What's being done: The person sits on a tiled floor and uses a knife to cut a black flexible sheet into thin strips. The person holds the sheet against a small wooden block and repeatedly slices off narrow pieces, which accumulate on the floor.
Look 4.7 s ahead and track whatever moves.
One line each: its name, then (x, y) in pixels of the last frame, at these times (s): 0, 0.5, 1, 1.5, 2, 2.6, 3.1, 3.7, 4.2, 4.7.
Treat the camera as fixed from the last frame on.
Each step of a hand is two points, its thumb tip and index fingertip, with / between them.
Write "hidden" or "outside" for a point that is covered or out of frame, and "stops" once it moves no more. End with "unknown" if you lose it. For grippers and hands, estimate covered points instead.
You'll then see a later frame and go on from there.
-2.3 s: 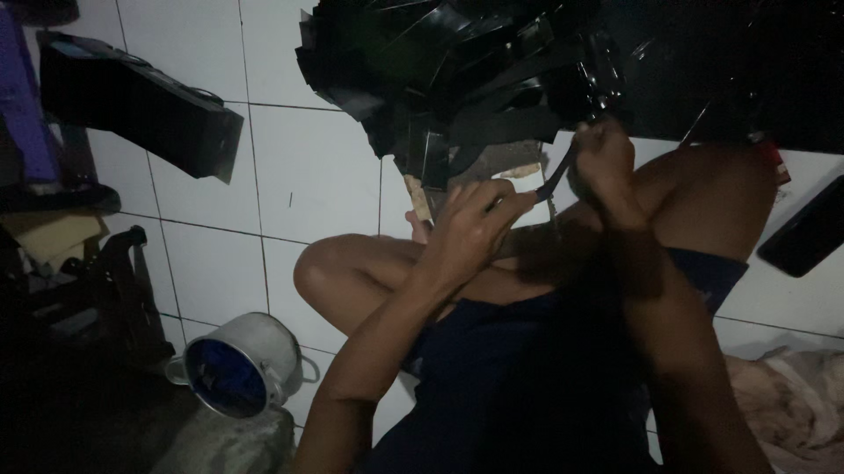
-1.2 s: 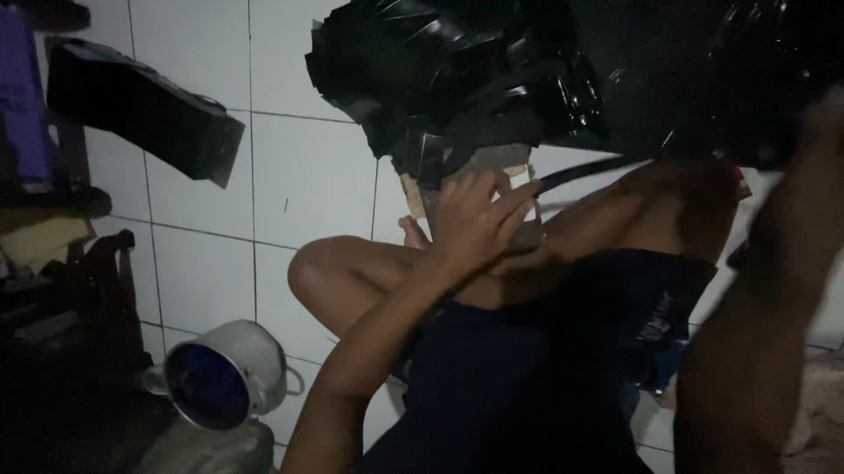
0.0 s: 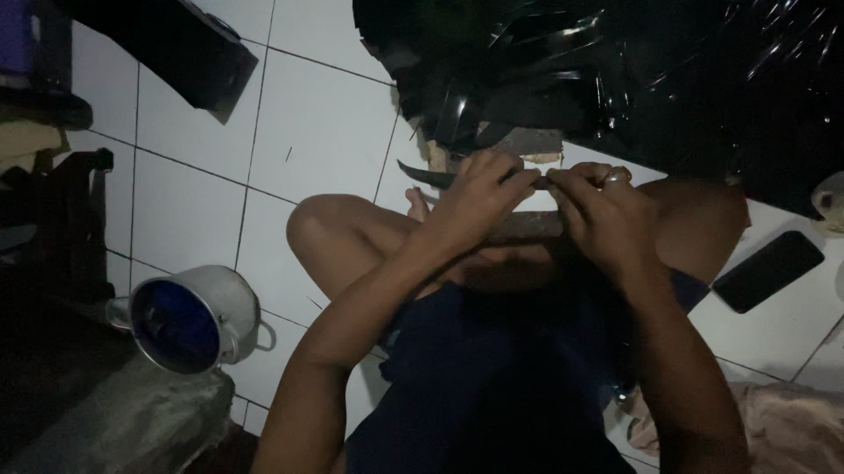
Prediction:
black flexible strip: (446, 180) (449, 179) (451, 200) (557, 183) (559, 184) (559, 185) (561, 182) (561, 182) (595, 169) hidden
left hand: (526, 198)/(536, 175) (518, 200)/(538, 183) (539, 198)/(561, 179) (525, 197)/(549, 185) (531, 197)/(554, 182) (532, 196)/(558, 183) (543, 200)/(559, 187) (550, 200)/(562, 186) (554, 204)/(574, 182) (557, 198)/(574, 173)
right hand: (555, 194)/(553, 174) (573, 202)/(554, 180) (575, 167)/(570, 179) (583, 155)/(577, 172) (584, 147)/(582, 163) (585, 143)/(586, 154) (583, 138)/(584, 152) (589, 141)/(585, 152) (723, 103)/(724, 103) (703, 65)/(711, 58)

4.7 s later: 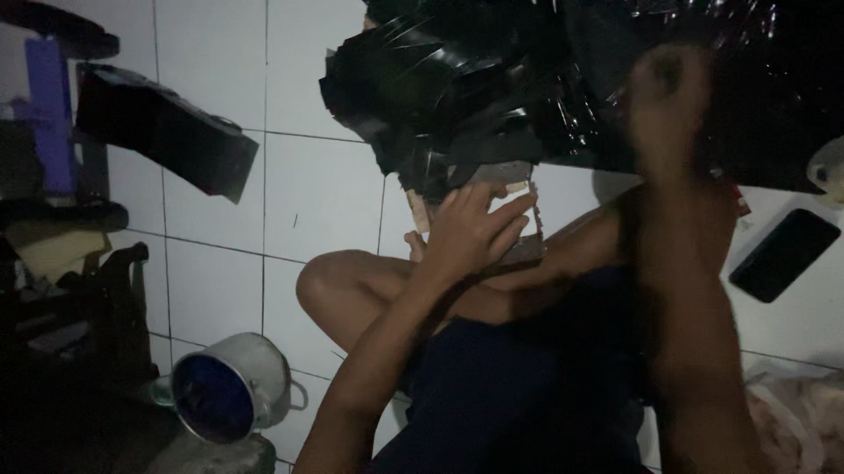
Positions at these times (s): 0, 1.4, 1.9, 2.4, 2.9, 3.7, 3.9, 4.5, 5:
black flexible strip: hidden (494, 208) (417, 227) (414, 235) (419, 233) (517, 213) (520, 211) (532, 208) (534, 206)
left hand: (522, 221)/(531, 197) (459, 238)/(476, 221) (486, 236)/(493, 209) (498, 235)/(502, 218) (493, 238)/(503, 224) (485, 231)/(502, 215) (484, 235)/(503, 215) (490, 231)/(511, 214) (498, 230)/(512, 215)
right hand: (643, 75)/(650, 67) (528, 208)/(528, 185) (514, 224)/(516, 206) (522, 228)/(514, 212) (545, 241)/(525, 215) (537, 190)/(538, 204) (540, 181)/(540, 195) (551, 168)/(553, 180) (561, 162)/(564, 172)

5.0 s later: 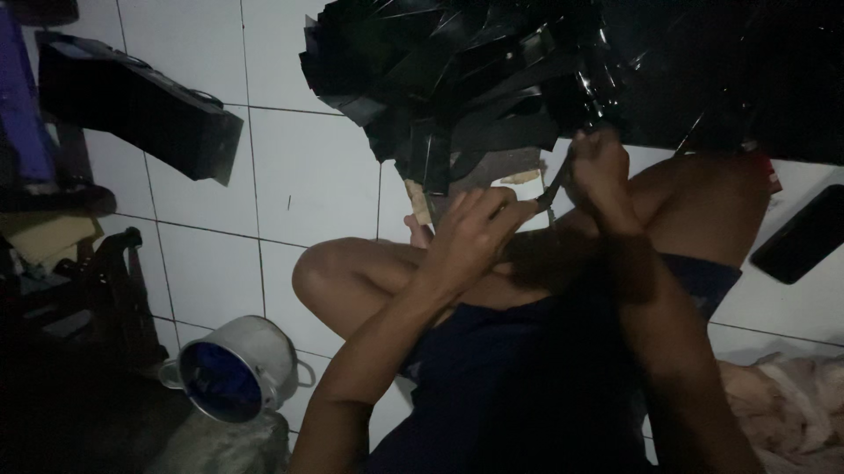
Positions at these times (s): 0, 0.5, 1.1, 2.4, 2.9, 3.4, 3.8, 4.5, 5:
black flexible strip: (553, 188) (554, 183) (624, 170) hidden hidden hidden hidden hidden hidden
black flexible strip: hidden hidden hidden (420, 219) (419, 222) (420, 216) (426, 244) (532, 205) (535, 201)
left hand: (516, 220)/(533, 204) (521, 221)/(539, 203) (559, 236)/(569, 206) (503, 225)/(510, 205) (502, 223)/(512, 211) (496, 221)/(514, 205) (521, 222)/(531, 203) (500, 231)/(519, 215) (508, 228)/(521, 213)
right hand: (580, 136)/(583, 146) (587, 130)/(584, 141) (732, 195)/(746, 180) (535, 214)/(527, 195) (544, 216)/(531, 204) (562, 225)/(531, 200) (545, 189)/(545, 197) (553, 170)/(556, 184) (554, 154)/(557, 167)

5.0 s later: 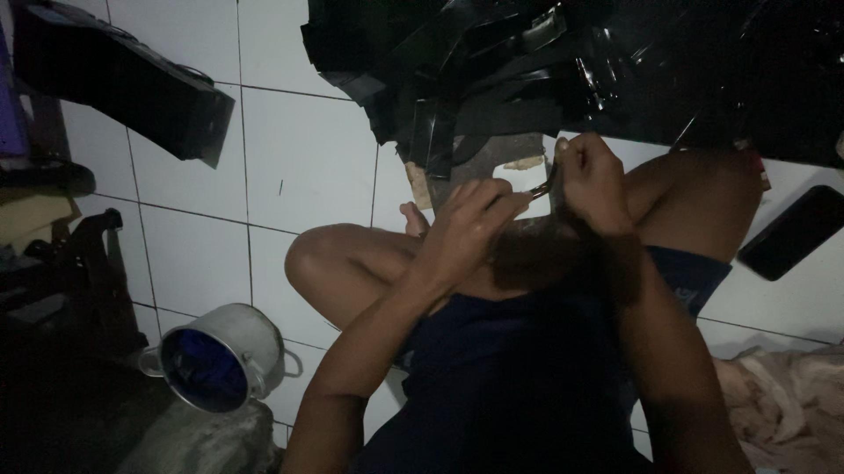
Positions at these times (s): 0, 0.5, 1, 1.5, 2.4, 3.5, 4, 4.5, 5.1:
left hand: (515, 214)/(529, 199) (522, 214)/(530, 198) (517, 216)/(534, 198) (519, 218)/(536, 197) (531, 212)/(542, 196) (529, 212)/(542, 194) (472, 41)/outside (459, 59)/(459, 32) (501, 231)/(503, 209)
right hand: (561, 143)/(562, 157) (561, 138)/(563, 151) (566, 130)/(570, 138) (568, 121)/(575, 130) (581, 120)/(592, 127) (622, 72)/(628, 68) (607, 149)/(603, 144) (614, 158)/(609, 152) (539, 206)/(534, 182)

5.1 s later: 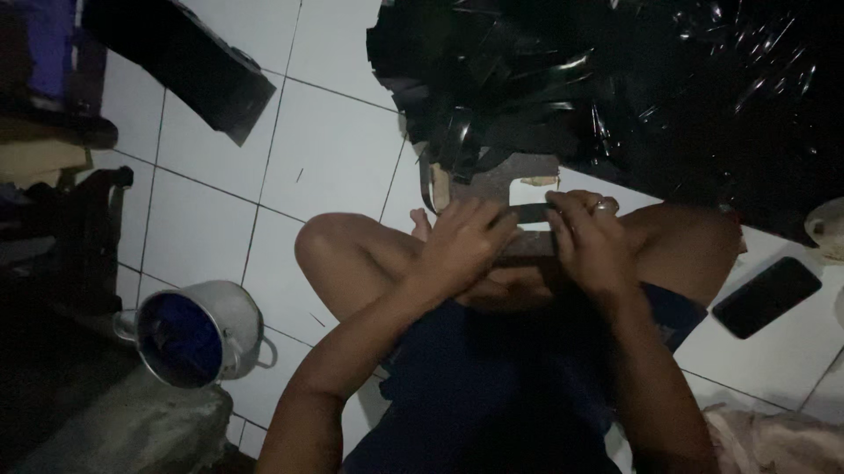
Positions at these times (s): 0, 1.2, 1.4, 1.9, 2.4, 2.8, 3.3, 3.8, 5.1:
black flexible strip: (525, 213) (547, 216) (438, 232) (549, 209) (556, 210) (564, 204) (565, 204) (600, 194) hidden
left hand: (513, 235)/(517, 214) (525, 224)/(539, 215) (523, 236)/(541, 207) (519, 221)/(537, 210) (524, 221)/(545, 209) (529, 220)/(546, 210) (538, 225)/(551, 209) (545, 230)/(556, 211) (522, 227)/(528, 204)
right hand: (552, 217)/(550, 194) (587, 214)/(577, 193) (562, 194)/(562, 199) (571, 187)/(568, 201) (586, 176)/(584, 187) (592, 171)/(593, 179) (598, 170)/(600, 177) (756, 164)/(751, 175) (544, 221)/(544, 202)

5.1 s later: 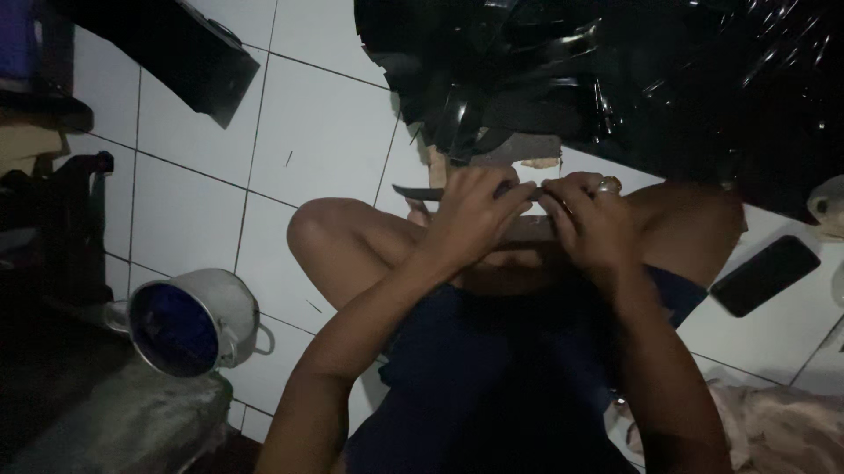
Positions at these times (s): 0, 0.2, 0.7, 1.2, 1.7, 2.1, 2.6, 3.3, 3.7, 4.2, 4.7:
black flexible strip: (438, 194) (437, 192) (436, 190) (446, 207) (547, 192) (553, 190) (553, 189) (550, 191) (554, 187) (555, 179) (569, 168)
left hand: (527, 211)/(534, 186) (526, 207)/(534, 187) (525, 209)/(531, 198) (536, 209)/(547, 194) (513, 206)/(533, 198) (526, 262)/(542, 197) (525, 204)/(549, 187) (539, 202)/(548, 190) (537, 200)/(552, 190) (546, 199)/(553, 190) (548, 208)/(566, 185)
right hand: (550, 204)/(550, 184) (553, 205)/(547, 183) (568, 214)/(548, 193) (572, 183)/(569, 177) (571, 169)/(566, 186) (576, 162)/(571, 177) (576, 152)/(572, 167) (573, 141)/(574, 151) (572, 136)/(576, 150) (578, 134)/(587, 142) (621, 118)/(629, 127)

